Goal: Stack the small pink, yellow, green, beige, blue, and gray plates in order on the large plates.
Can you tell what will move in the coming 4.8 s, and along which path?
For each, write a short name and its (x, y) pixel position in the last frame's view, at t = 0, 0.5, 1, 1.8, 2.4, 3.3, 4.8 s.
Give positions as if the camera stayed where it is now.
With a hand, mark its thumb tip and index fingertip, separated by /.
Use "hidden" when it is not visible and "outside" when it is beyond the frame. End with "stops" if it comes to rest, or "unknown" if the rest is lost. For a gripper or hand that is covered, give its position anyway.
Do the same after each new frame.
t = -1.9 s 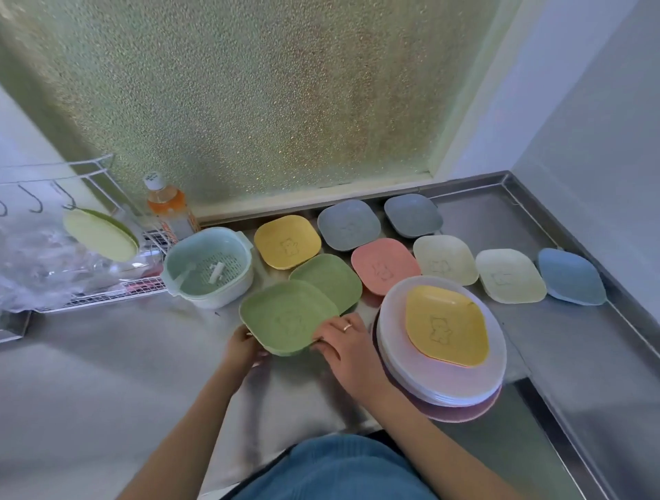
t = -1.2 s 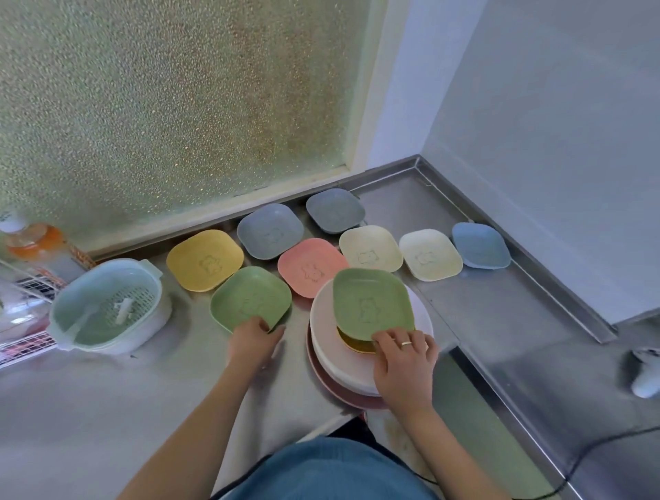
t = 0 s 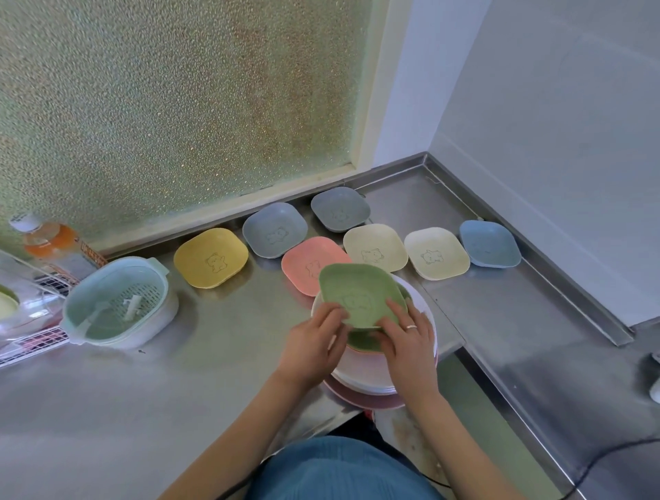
green square plate: (362, 296) (377, 313) (374, 313) (367, 324) (367, 324) hidden hidden
beige square plate: (437, 254) (437, 254) (437, 254) (437, 254) (438, 239) (377, 310) (377, 318)
blue square plate: (490, 244) (490, 244) (490, 244) (490, 244) (490, 244) (490, 244) (450, 240)
left hand: (346, 325)/(346, 319) (339, 315)/(337, 282) (336, 313)/(337, 281) (308, 287)/(306, 287) (308, 287)/(300, 287) (338, 275)/(343, 271) (372, 280)/(378, 280)
right hand: (381, 333)/(381, 333) (390, 352)/(384, 345) (405, 336)/(418, 305) (433, 281)/(424, 274) (428, 263)/(421, 255) (355, 342)/(344, 331) (458, 263)/(451, 261)

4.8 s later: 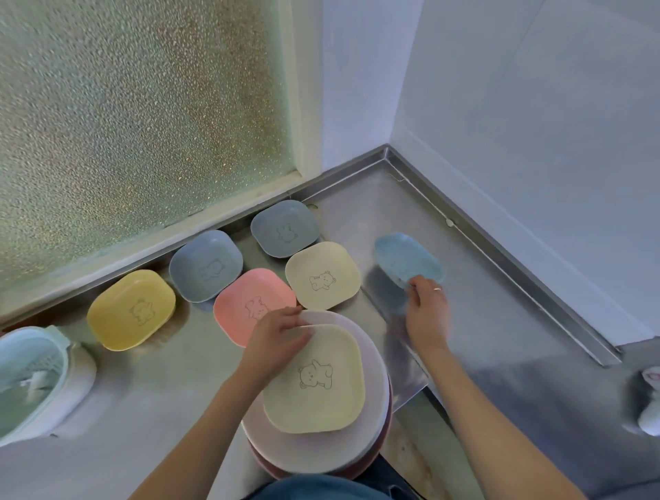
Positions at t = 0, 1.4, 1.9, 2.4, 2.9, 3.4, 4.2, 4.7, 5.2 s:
blue square plate: (408, 260) (320, 363) (321, 377) (321, 377) (321, 377) (321, 377) hidden hidden hidden
beige square plate: (323, 275) (323, 275) (323, 275) (323, 276) (307, 293) (306, 375) (299, 389) hidden hidden
pink square plate: (254, 304) (254, 304) (254, 304) (254, 304) (254, 304) (212, 349) (191, 333) (313, 368) (310, 372)
left hand: (309, 329)/(316, 330) (269, 362)/(280, 334) (231, 354)/(231, 331) (249, 351)/(247, 343) (230, 366)/(233, 356) (211, 383)/(205, 395) (159, 376)/(168, 369) (259, 389)/(259, 354) (268, 393)/(261, 341)
right hand: (415, 291)/(407, 290) (355, 363)/(349, 334) (365, 293)/(343, 281) (344, 303)/(339, 304) (330, 332)/(315, 327) (312, 428)/(308, 426) (315, 389)/(307, 368) (363, 366)/(357, 332) (357, 364)/(358, 330)

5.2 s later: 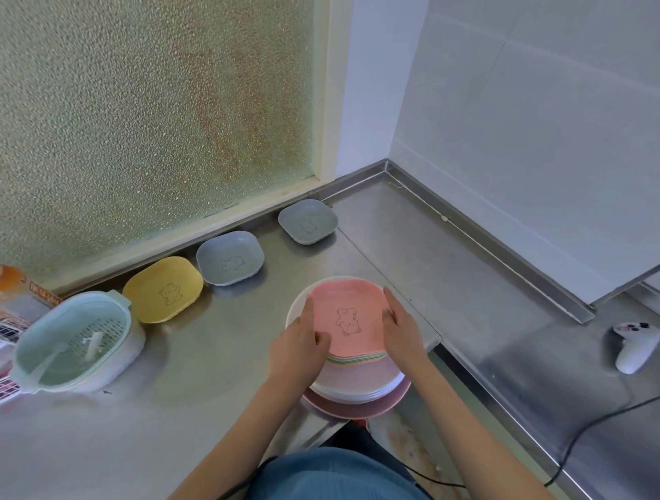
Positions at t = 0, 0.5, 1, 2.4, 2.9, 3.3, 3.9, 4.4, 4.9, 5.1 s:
pink square plate: (349, 318) (351, 318) (318, 283) (301, 273) (301, 273) hidden hidden hidden hidden hidden
gray square plate: (308, 221) (308, 221) (308, 221) (317, 215) (301, 221) (305, 251) stops
blue-gray square plate: (230, 258) (230, 258) (230, 258) (230, 258) (230, 258) (230, 258) (230, 258) (229, 250) (230, 219) (257, 199)
stack of large round plates: (350, 349) (349, 349) (322, 314) (309, 298) stops
left hand: (317, 329)/(309, 289) (303, 323)/(295, 308) (269, 290)/(254, 284) (265, 255)/(269, 246) (264, 256)/(267, 251) (268, 255)/(258, 245) (232, 281)/(229, 262) (232, 280)/(233, 280) (218, 236)/(223, 235) (247, 218)/(251, 217)
right hand: (388, 308)/(385, 284) (398, 319)/(389, 303) (360, 277)/(356, 269) (334, 232)/(331, 235) (325, 239)/(325, 239) (325, 271)/(323, 272) (285, 218)/(278, 211) (276, 238)/(272, 234) (278, 223)/(271, 212) (296, 196)/(289, 193)

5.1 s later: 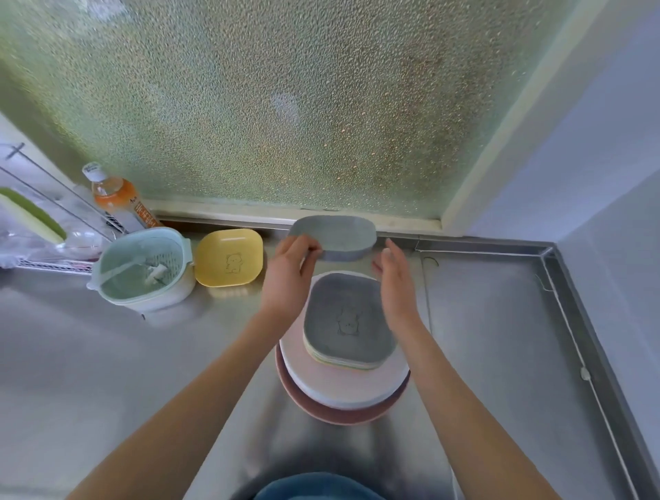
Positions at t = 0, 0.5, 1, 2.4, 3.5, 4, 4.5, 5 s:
blue-gray square plate: (333, 236) (355, 310) (350, 315) (348, 316) hidden hidden hidden hidden
yellow square plate: (229, 258) (229, 258) (229, 258) (284, 228) (348, 311) (349, 311) (348, 310) (438, 282)
stack of large round plates: (343, 350) (343, 350) (343, 350) (343, 350) (343, 350) (343, 350) (343, 348) (422, 317)
left hand: (311, 250)/(316, 252) (322, 306)/(319, 289) (305, 299)/(309, 279) (281, 257)/(285, 257) (296, 309)/(322, 292) (313, 311)/(311, 280) (292, 324)/(299, 317) (385, 307)/(384, 290)
right hand: (383, 252)/(382, 239) (397, 309)/(401, 274) (386, 321)/(396, 288) (393, 307)/(383, 293) (386, 330)/(383, 287) (384, 322)/(392, 283) (407, 369)/(401, 375) (485, 352)/(481, 344)

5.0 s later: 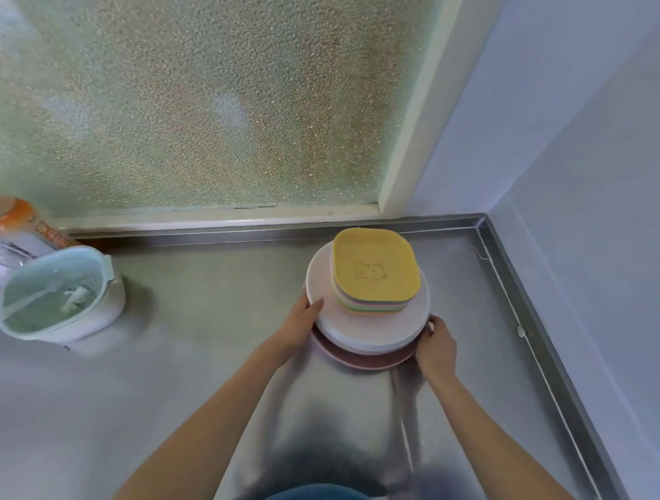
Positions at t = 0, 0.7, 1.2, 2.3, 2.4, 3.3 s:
yellow square plate: (375, 265) (473, 230) (472, 229) (470, 232) (471, 233) (474, 243)
stack of large round plates: (367, 302) (456, 268) (459, 266) stops
left hand: (324, 298)/(324, 280) (425, 269)/(412, 249) (417, 250)/(406, 226) (444, 233)/(419, 223) (445, 225)/(423, 217) (447, 221)/(452, 216)
right hand: (428, 326)/(425, 319) (505, 302)/(514, 287) (509, 283)/(520, 270) (513, 238)/(523, 230) (521, 239)/(523, 234) (515, 235)/(505, 221)

